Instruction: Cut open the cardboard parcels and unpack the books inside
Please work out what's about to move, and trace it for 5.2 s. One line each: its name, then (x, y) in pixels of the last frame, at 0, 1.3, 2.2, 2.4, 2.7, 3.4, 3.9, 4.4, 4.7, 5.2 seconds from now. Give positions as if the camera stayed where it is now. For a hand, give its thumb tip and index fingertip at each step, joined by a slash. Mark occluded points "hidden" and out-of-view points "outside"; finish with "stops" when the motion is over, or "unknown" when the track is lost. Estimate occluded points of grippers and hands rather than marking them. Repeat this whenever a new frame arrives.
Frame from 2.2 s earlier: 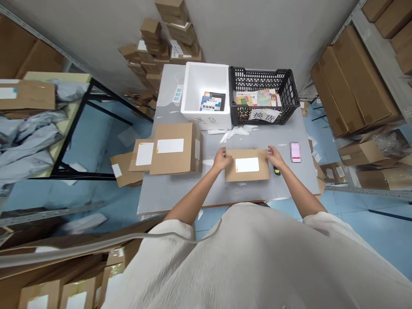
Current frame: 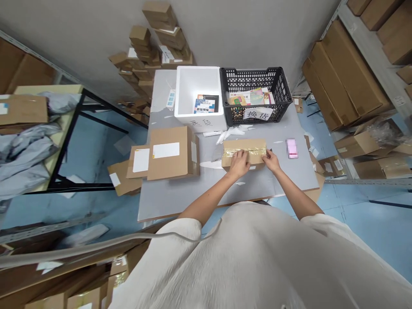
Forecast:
small taped cardboard parcel: (245, 154) (229, 149) (249, 144) (241, 143) (234, 144) (236, 149) (242, 151) stops
black and yellow utility knife: (270, 164) (270, 164) (270, 164) (270, 164) (270, 164) (270, 164) (270, 164) (277, 154) stops
left hand: (248, 164)/(251, 153) (215, 143)/(216, 134) (241, 150)/(246, 145) (248, 149)/(250, 144) (232, 144)/(230, 137) (218, 155)/(218, 148) (229, 161)/(231, 154) (233, 163)/(234, 158) stops
right hand: (260, 155)/(260, 149) (241, 150)/(244, 140) (263, 145)/(263, 138) (258, 143)/(254, 139) (249, 148)/(248, 145) (255, 155)/(254, 149) (266, 154)/(267, 151) (271, 164)/(275, 160) stops

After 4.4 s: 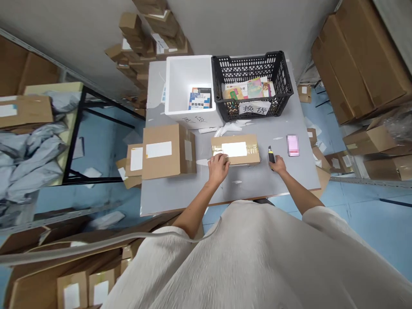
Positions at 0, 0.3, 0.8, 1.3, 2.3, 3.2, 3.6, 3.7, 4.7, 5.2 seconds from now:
black and yellow utility knife: (272, 155) (273, 153) (273, 153) (237, 148) (167, 173) (172, 174) (179, 174) (182, 173) (224, 166) (246, 162)
right hand: (269, 162)/(274, 157) (268, 162)/(272, 157) (270, 163)/(273, 159) (258, 143)/(256, 142) (229, 151)/(231, 148) (229, 152)/(232, 150) (231, 152)/(234, 150) (232, 152)/(234, 150) (255, 150)/(257, 150) (265, 150)/(266, 149)

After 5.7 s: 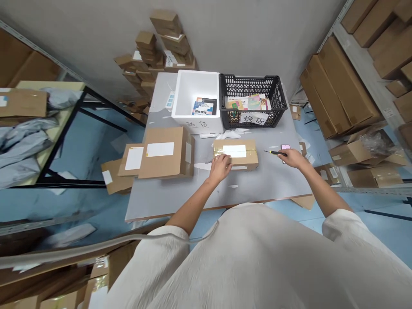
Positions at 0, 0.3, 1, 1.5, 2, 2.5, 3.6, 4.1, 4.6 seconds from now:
black and yellow utility knife: (277, 153) (274, 153) (269, 154) (263, 151) (265, 158) stops
left hand: (231, 165)/(233, 158) (244, 165)/(244, 154) (243, 169)/(244, 157) (242, 170)/(244, 157) (242, 170)/(245, 157) (242, 170)/(245, 158) (243, 154)/(245, 145) stops
right hand: (278, 155)/(277, 155) (275, 155)/(273, 156) (269, 156)/(269, 157) (268, 151)/(264, 151) (267, 159)/(265, 160) (265, 159)/(264, 162) (268, 162)/(264, 157) stops

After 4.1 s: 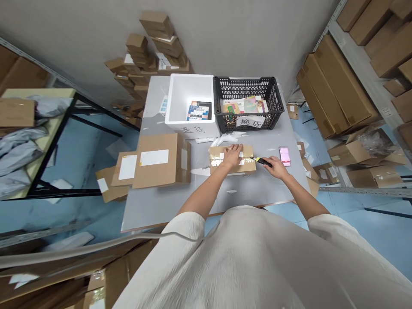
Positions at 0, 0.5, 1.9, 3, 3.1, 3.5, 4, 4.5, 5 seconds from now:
black and yellow utility knife: (262, 160) (262, 161) (251, 151) (253, 145) (253, 145) (261, 151) (260, 158) (270, 158) (264, 157)
left hand: (241, 157)/(243, 146) (242, 156)/(242, 148) (230, 169)/(229, 158) (252, 169)/(245, 151) (250, 172)/(245, 152) (236, 174)/(248, 156) (240, 175)/(246, 158) (248, 173)/(251, 160) (248, 173)/(251, 161)
right hand: (264, 165)/(261, 158) (265, 163)/(262, 157) (251, 156)/(252, 152) (251, 148)/(253, 148) (250, 148)/(252, 148) (258, 154)/(260, 152) (260, 162)/(260, 162) (270, 161)/(271, 160) (268, 157)/(265, 156)

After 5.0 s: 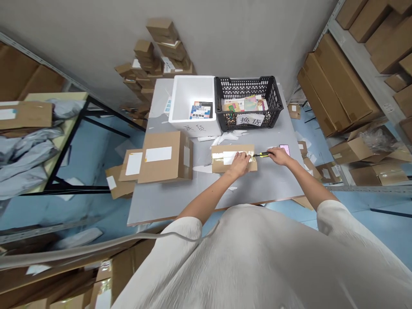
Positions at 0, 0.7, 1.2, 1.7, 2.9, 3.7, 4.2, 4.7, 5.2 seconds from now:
black and yellow utility knife: (263, 154) (268, 157) (264, 161) (264, 160) (263, 154) (261, 154) (262, 146) (256, 155) (257, 155)
left hand: (247, 170)/(251, 158) (247, 167)/(251, 151) (242, 157)/(246, 144) (243, 154)/(245, 144) (237, 163)/(233, 150) (229, 172)/(221, 155) (226, 158)/(220, 150) unknown
right hand: (268, 154)/(265, 153) (267, 159)/(270, 161) (267, 163)/(264, 158) (266, 163)/(263, 157) (260, 159)/(262, 155) (256, 159)/(259, 155) (260, 150)/(261, 150) (254, 158)/(257, 157) (255, 159)/(258, 157)

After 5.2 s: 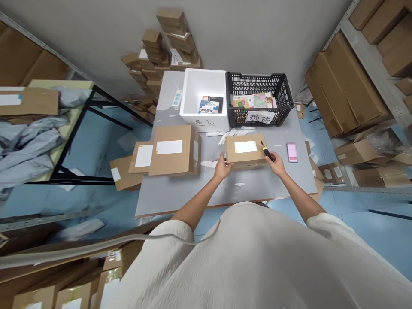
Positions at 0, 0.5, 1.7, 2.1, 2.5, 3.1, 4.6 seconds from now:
small taped cardboard parcel: (246, 151) (251, 164) (251, 153) stops
black and yellow utility knife: (267, 152) (274, 148) (263, 150) (252, 152) (246, 151) (244, 150) (252, 150)
left hand: (232, 163)/(225, 150) (233, 161)/(227, 155) (236, 168)/(242, 160) stops
right hand: (265, 156)/(266, 154) (272, 152)/(273, 154) (262, 153)/(261, 149) (254, 153)/(251, 154) (246, 151)/(245, 154) (245, 151)/(246, 154) (252, 150)/(254, 153)

